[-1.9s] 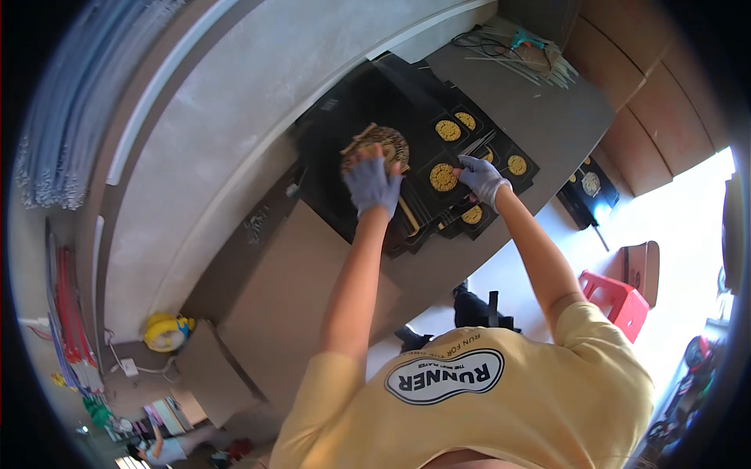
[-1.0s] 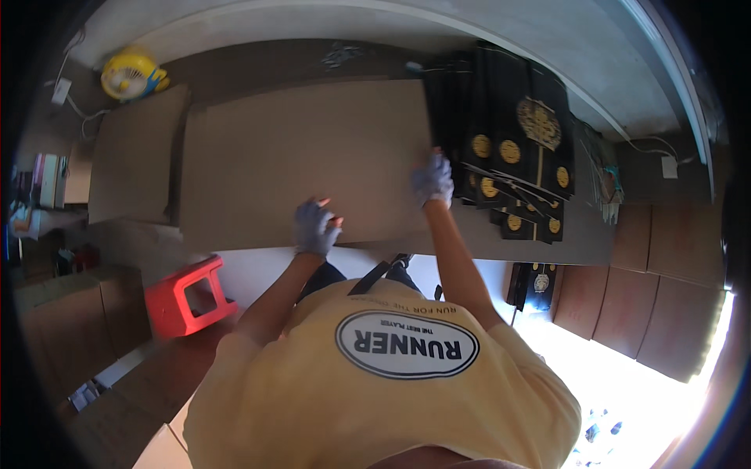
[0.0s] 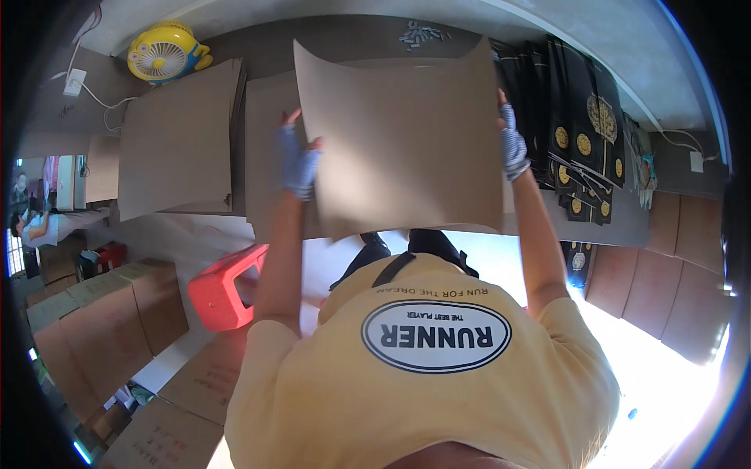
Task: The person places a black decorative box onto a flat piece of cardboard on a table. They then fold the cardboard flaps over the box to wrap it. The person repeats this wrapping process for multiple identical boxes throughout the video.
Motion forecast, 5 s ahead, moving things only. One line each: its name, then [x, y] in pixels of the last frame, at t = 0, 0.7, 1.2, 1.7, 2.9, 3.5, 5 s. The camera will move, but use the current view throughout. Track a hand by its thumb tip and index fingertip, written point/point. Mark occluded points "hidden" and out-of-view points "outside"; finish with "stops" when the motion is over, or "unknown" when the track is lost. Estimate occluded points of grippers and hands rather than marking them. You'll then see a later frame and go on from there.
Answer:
black and gold printed cardboard sheet: [401, 147] [395, 132] [400, 127] [406, 146] [402, 151] [449, 145] [597, 115]
black and gold printed cardboard sheet: hidden [299, 155] [299, 155] [299, 155] [299, 155] [299, 155] [382, 141]
left hand: [318, 134]/[302, 112] [380, 131]/[371, 111] [387, 139]/[379, 117] [408, 178]/[403, 153] [436, 195]/[422, 170] [436, 190]/[426, 162] [366, 225]/[358, 206]
right hand: [496, 118]/[497, 93] [405, 141]/[412, 118] [404, 141]/[410, 117] [422, 106]/[428, 86] [326, 279]/[307, 273] [482, 160]/[489, 139] [482, 139]/[500, 130]

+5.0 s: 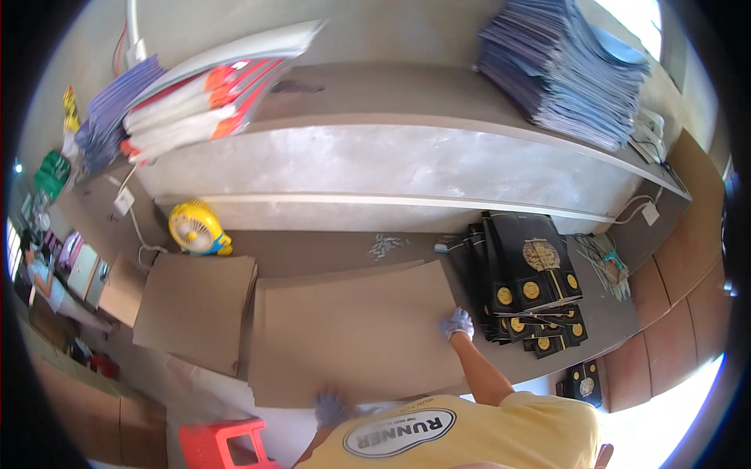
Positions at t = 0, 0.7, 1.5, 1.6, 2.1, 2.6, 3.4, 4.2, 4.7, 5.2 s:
black and gold printed cardboard sheet: [358, 334] [359, 333] [370, 337] [376, 338] [378, 350] [380, 345] [374, 346] [374, 352] stops
left hand: [349, 403]/[342, 388] [311, 377]/[293, 362] [290, 359]/[275, 358] [289, 357]/[276, 355] [287, 338]/[282, 337] [365, 323]/[352, 308] [362, 332]/[353, 316] [380, 366]/[374, 348] [383, 390]/[379, 357] [384, 396]/[380, 357]
right hand: [443, 321]/[459, 309] [445, 331]/[459, 319] [486, 311]/[489, 306] [489, 310]/[491, 306] [478, 301]/[476, 297] [393, 317]/[395, 297] [377, 336]/[380, 317] [390, 329]/[387, 312] [402, 382]/[395, 360] [399, 393]/[394, 366]

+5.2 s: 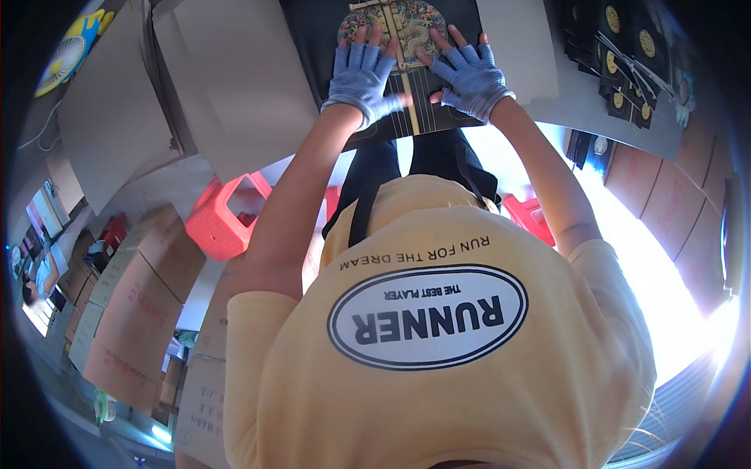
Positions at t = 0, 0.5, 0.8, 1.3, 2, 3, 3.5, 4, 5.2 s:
black and gold printed cardboard sheet: [393, 35] [387, 30] [388, 27] [386, 31] [399, 29] [382, 7] [382, 18] [374, 34] outside
left hand: [408, 102]/[396, 39] [404, 113]/[393, 40] [403, 122]/[394, 45] [396, 107]/[389, 36] [436, 72]/[411, 30] [407, 38]/[390, 1] [399, 57]/[384, 20] [401, 70]/[387, 33] [613, 15]/outside
right hand: [430, 99]/[419, 53] [428, 54]/[421, 20] outside [438, 75]/[417, 48] outside [493, 61]/[488, 52] [431, 51]/[437, 19] outside [637, 68]/[642, 56]

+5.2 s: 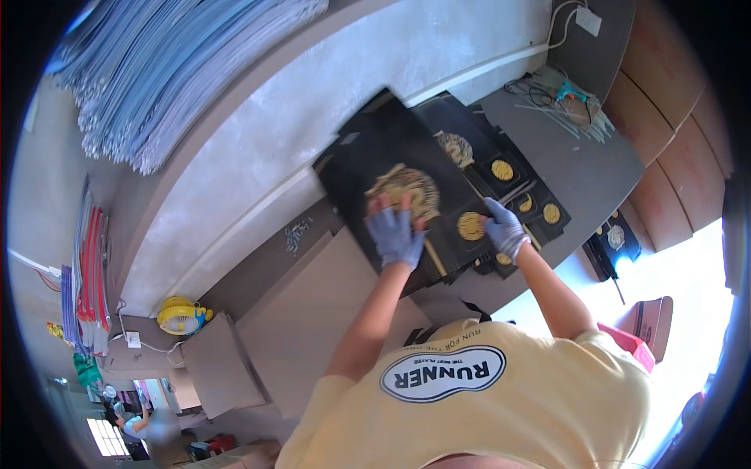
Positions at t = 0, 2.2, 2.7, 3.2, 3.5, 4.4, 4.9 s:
black and gold printed cardboard sheet: [401, 190] [428, 174] stops
black and gold printed cardboard sheet: [311, 322] [301, 354] [297, 353] [293, 342] [289, 336] [299, 346] [307, 346]
left hand: [415, 225]/[397, 202] [269, 363]/[271, 369] [317, 326]/[304, 315] [311, 325]/[299, 316] [312, 326]/[299, 317] [346, 348]/[332, 336] [350, 357]/[336, 343]
right hand: [475, 222]/[474, 203] [397, 249]/[400, 245] [318, 319]/[307, 301] [328, 327]/[322, 308] [326, 330]/[320, 311] [328, 323]/[319, 308] [307, 269]/[303, 255]

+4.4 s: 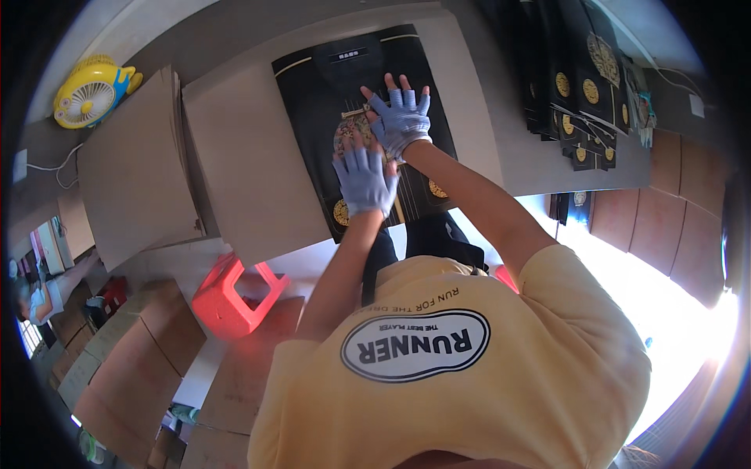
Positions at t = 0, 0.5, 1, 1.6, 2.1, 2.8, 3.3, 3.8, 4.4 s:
black and gold printed cardboard sheet: [366, 131] [375, 138] [375, 128] [376, 138] [377, 140] [382, 135] [378, 139] [376, 134] [378, 140]
left hand: [386, 158]/[370, 134] [389, 173]/[375, 146] [391, 163]/[377, 137] [387, 170]/[375, 143] [395, 164]/[379, 139] [412, 162]/[392, 137] [401, 166]/[384, 138] [388, 171]/[376, 143] [395, 176]/[384, 146]
right hand: [369, 113]/[365, 87] [371, 28]/[370, 10] [431, 198]/[428, 160] [376, 45]/[371, 16] [457, 226]/[445, 209] [287, 193]/[268, 178] [409, 98]/[411, 77] [422, 196]/[423, 159] [390, 15]/outside

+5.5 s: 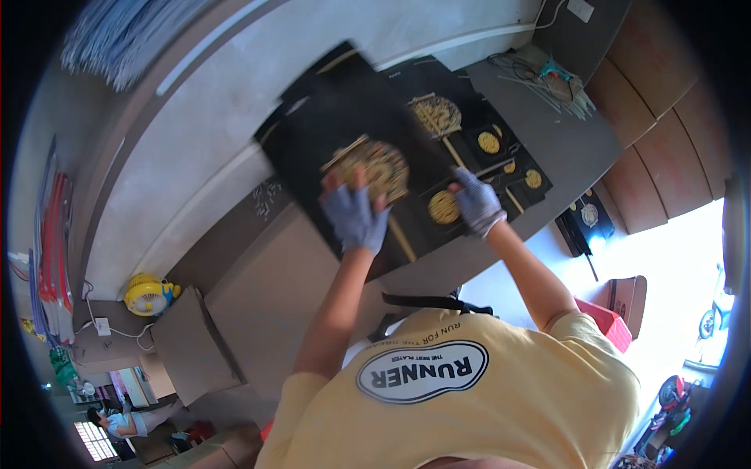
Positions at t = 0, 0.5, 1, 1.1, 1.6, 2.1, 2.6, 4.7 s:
black and gold printed cardboard sheet: [364, 168] [417, 125] stops
black and gold printed cardboard sheet: [282, 299] [282, 299] [275, 324] [272, 329] [272, 316] [248, 337] [264, 318] [266, 329]
left hand: [380, 199]/[355, 173] [433, 134]/[416, 117] [326, 347]/[313, 335] [331, 354]/[317, 341] [271, 350]/[263, 352] [252, 332]/[238, 322] [288, 291]/[274, 281] [346, 315]/[329, 301]
right hand: [449, 191]/[446, 174] [486, 235]/[490, 207] [358, 234]/[371, 220] [356, 234]/[370, 221] [377, 198]/[384, 188] [326, 237]/[324, 217] [298, 278]/[291, 256] [234, 266]/[229, 251]

